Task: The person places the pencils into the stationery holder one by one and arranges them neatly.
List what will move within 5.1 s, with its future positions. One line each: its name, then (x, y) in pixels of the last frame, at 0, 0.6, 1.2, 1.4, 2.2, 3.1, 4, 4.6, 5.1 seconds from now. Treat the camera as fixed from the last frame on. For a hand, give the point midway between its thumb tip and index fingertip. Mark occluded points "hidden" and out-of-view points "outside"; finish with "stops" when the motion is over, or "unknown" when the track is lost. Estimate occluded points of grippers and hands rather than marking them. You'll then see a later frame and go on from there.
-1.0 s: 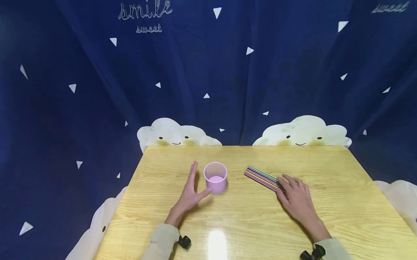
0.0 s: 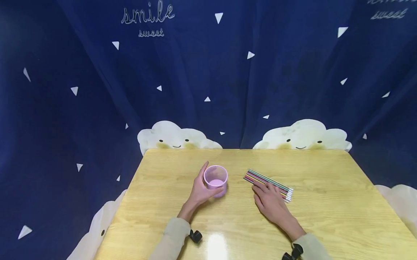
dark blue striped pencil: (266, 190) (262, 193) (260, 197) (260, 197) (253, 193) (243, 178) (232, 158) (225, 161) (221, 171)
right hand: (255, 190) (250, 190) (250, 192) (250, 192) (248, 190) (241, 170) (233, 152) (226, 156) (221, 164)

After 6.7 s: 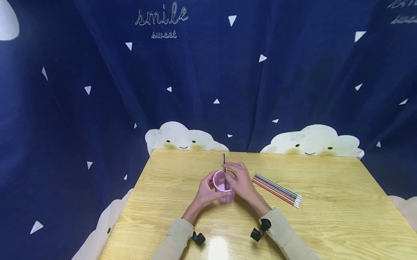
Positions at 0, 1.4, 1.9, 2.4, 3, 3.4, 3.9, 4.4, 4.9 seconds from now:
red striped pencil: (274, 194) (274, 194) (274, 194) (275, 198) (271, 202) (270, 201) (263, 194) (257, 186) (252, 167)
right hand: (225, 170) (256, 187) (261, 190) (259, 193) (262, 195) (261, 196) (257, 187) (255, 177) (253, 160)

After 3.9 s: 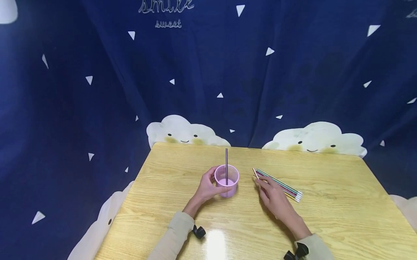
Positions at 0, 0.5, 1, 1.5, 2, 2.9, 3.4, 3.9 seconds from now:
red striped pencil: (265, 191) (259, 183) (255, 164) (244, 152) (237, 160) (231, 167) stops
right hand: (259, 184) (257, 173) (256, 156) (247, 147) (239, 154) (232, 161) (230, 162) (229, 163)

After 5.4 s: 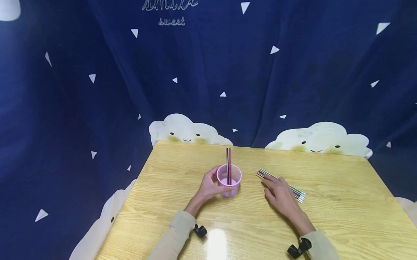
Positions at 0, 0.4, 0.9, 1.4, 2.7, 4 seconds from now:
yellow pencil: (279, 188) (279, 188) (278, 191) (277, 195) (269, 192) (257, 166)
right hand: (265, 183) (265, 186) (264, 188) (264, 189) (263, 187) (257, 157)

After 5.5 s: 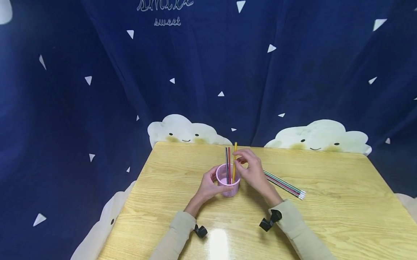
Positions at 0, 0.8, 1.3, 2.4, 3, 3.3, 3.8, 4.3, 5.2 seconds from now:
black pencil: (280, 186) (280, 186) (280, 186) (280, 186) (276, 188) (275, 190) (273, 193) (272, 193) (263, 185)
right hand: (236, 158) (233, 161) (234, 163) (267, 182) (265, 187) (265, 187) (265, 188) (265, 188) (259, 177)

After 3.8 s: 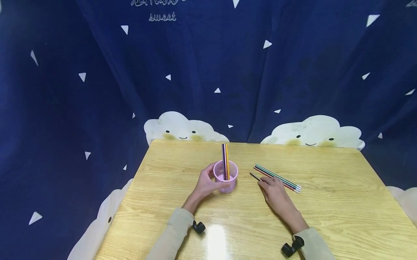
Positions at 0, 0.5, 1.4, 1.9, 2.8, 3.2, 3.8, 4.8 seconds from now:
black pencil: (270, 188) (269, 188) (259, 181) (255, 171) (247, 154) (241, 149) (234, 155) (231, 163)
right hand: (262, 184) (261, 183) (256, 173) (252, 163) (248, 146) (242, 143) (236, 148) (231, 157)

